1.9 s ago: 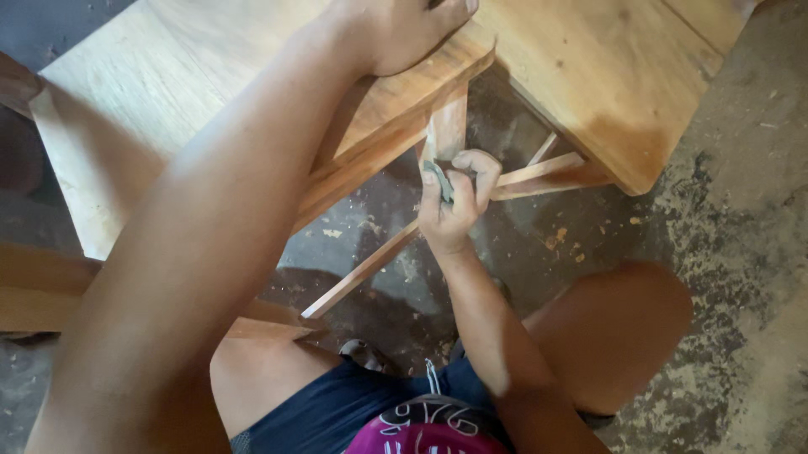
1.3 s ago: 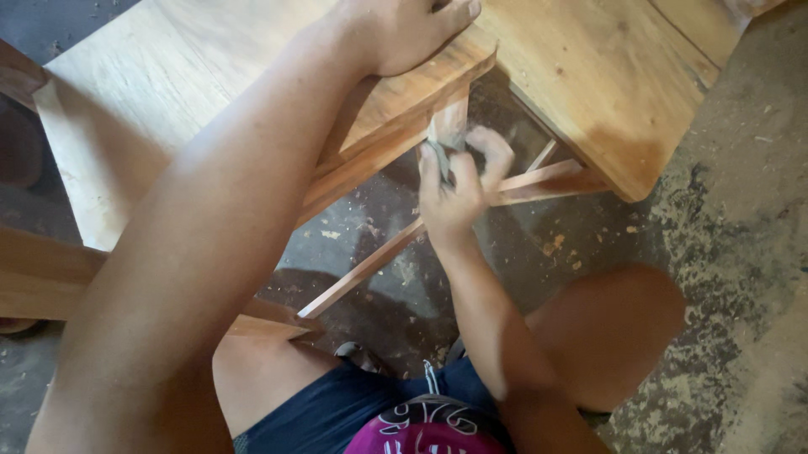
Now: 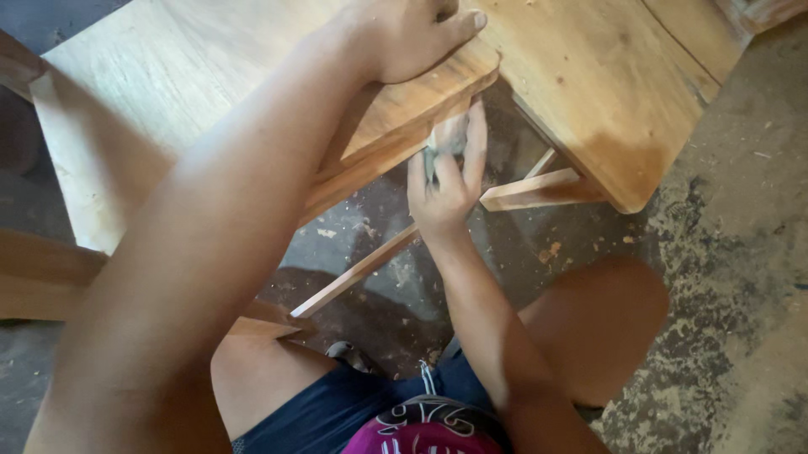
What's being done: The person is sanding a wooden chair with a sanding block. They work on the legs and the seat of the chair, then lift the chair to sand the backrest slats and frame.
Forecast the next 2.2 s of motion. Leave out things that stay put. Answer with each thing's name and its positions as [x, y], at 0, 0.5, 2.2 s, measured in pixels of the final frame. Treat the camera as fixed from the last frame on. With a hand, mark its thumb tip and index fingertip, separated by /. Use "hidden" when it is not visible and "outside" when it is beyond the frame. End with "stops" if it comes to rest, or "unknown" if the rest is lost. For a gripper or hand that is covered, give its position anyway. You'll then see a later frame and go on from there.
right hand: [423, 147]/[434, 148] [416, 160]/[432, 174] [427, 157]/[437, 170]

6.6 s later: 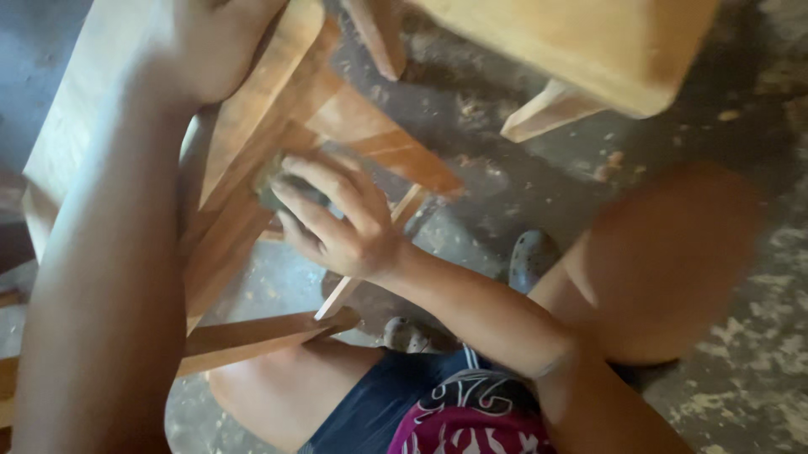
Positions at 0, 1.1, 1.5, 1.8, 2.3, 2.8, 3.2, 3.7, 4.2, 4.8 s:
pale wooden chair: hidden [101, 162] [99, 143] [97, 149] [106, 152] [105, 153] [95, 154] [146, 111] [189, 69] [318, 141]
gray-green sanding block: [280, 185] hidden hidden [449, 165] [455, 170] [454, 169] [447, 165] [446, 156] hidden hidden
right hand: [294, 205]/[285, 185] [445, 162]/[426, 137] [445, 170]/[432, 150] [451, 165]/[441, 165] [461, 159]/[450, 175] [460, 155]/[451, 177] [452, 155]/[448, 167] [453, 167]/[437, 150] [422, 183]/[414, 154] [440, 188]/[429, 168]

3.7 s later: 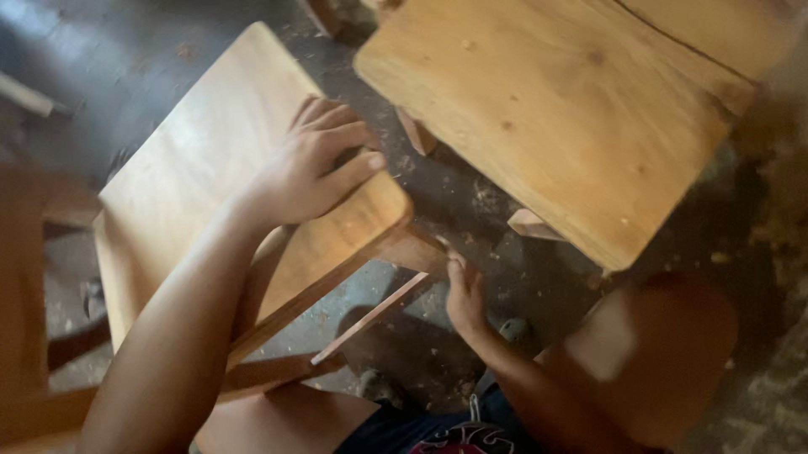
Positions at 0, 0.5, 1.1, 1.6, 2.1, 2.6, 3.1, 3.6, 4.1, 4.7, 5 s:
pale wooden chair: [208, 189] [204, 177] [267, 254] [273, 236] [275, 238] [275, 237] [286, 238] [268, 225] [271, 226] [204, 173] [206, 180]
gray-green sanding block: [444, 246] hidden hidden [461, 249] [437, 247] [447, 248] [455, 255] [431, 240] [443, 248] stops
left hand: [381, 162]/[370, 155] [376, 154]/[359, 155] [383, 156]/[363, 157] [366, 155]/[373, 158] [374, 156]/[372, 159] [351, 152]/[356, 163] [361, 158]/[365, 169] [365, 157]/[364, 160] [360, 148]/[349, 150] [369, 167]/[356, 163] [369, 160]/[359, 151]
right hand: [447, 258]/[439, 237] [414, 270]/[416, 240] [432, 273]/[429, 250] [455, 250]/[447, 240] [454, 272]/[444, 248] [458, 266]/[449, 260] [465, 258]/[451, 253] [446, 274]/[441, 255] [445, 262]/[439, 245] [445, 253]/[440, 234] [426, 261]/[433, 241]

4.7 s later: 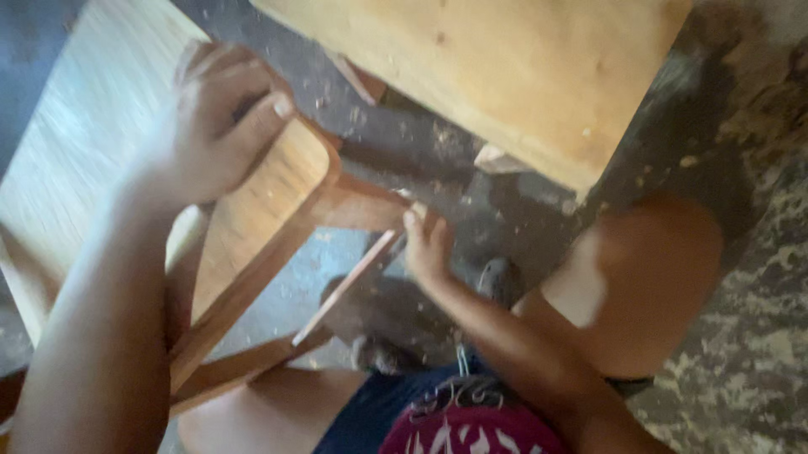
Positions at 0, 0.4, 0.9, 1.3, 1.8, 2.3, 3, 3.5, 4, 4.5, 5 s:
pale wooden chair: [107, 158] [126, 164] [155, 194] [159, 197] [239, 271] stops
gray-green sanding block: [407, 199] [401, 199] [396, 203] [337, 167] [404, 208] [466, 247] outside hidden hidden hidden hidden
wooden chair with dark-streaked seat: [518, 57] [518, 57] [518, 57] [518, 57] [518, 57] [518, 57] [518, 57] [518, 57] outside outside outside
left hand: [280, 110]/[269, 110] [280, 102]/[271, 95] [265, 119]/[253, 70] [261, 122]/[233, 56] [285, 132]/[217, 63] [343, 170]/[290, 116] outside unknown
right hand: [407, 205]/[401, 185] [389, 217]/[393, 194] [429, 192]/[412, 174] [368, 146]/[355, 129] [434, 186]/[414, 185] [488, 230]/[474, 231] outside unknown

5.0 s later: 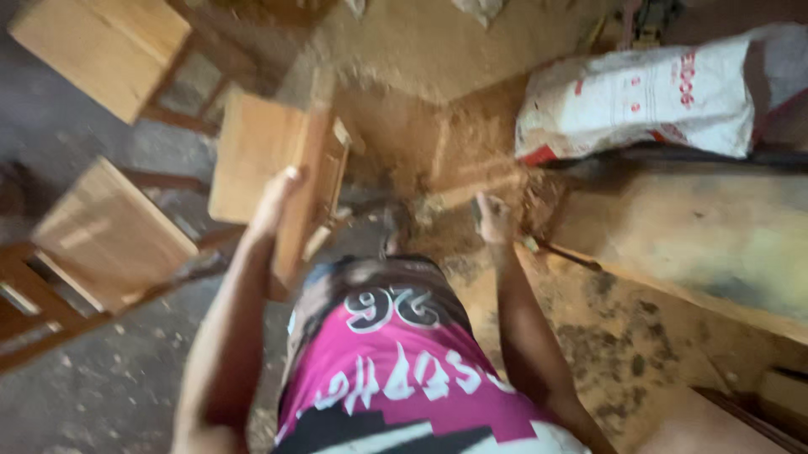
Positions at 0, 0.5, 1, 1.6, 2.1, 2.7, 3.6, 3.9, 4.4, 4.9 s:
gray-green sanding block: [477, 212] [459, 284] [405, 373] outside outside outside outside outside outside outside
wooden chair with dark-streaked seat: [284, 154] [317, 221] [338, 264] [356, 298] [365, 307] [352, 332] [359, 316] [360, 328] [351, 332] [338, 334]
left hand: [294, 174]/[313, 174] [316, 333]/[324, 302] [273, 425]/[266, 392] [242, 453]/[244, 441] outside outside outside outside outside outside
right hand: [482, 197]/[480, 212] [470, 262]/[465, 274] [406, 356]/[400, 359] outside outside outside outside outside outside outside

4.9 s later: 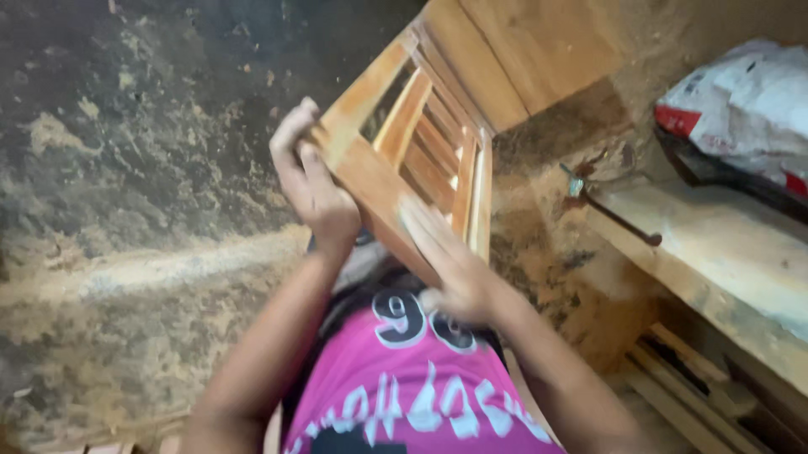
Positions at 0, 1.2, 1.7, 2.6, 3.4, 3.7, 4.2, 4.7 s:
gray-green sanding block: [407, 208] [378, 183] [407, 211] [471, 263] [350, 158] [426, 243] [418, 221] [375, 213]
wooden chair with dark-streaked seat: [448, 95] [458, 91] [468, 102] [487, 113] [468, 120] [453, 112] [466, 109] [467, 107]
left hand: [307, 152]/[308, 121] [312, 147]/[314, 112] [317, 143]/[327, 119] [339, 155]/[317, 128] [302, 164]/[316, 134] [298, 167]/[312, 137] [297, 165]/[310, 134] [302, 162]/[315, 131]
right hand: [417, 315]/[408, 212] [408, 288]/[384, 189] [428, 319]/[404, 208] [496, 352]/[462, 249] [385, 260]/[359, 161] [448, 338]/[416, 233] [440, 314]/[413, 217] [395, 322]/[374, 200]

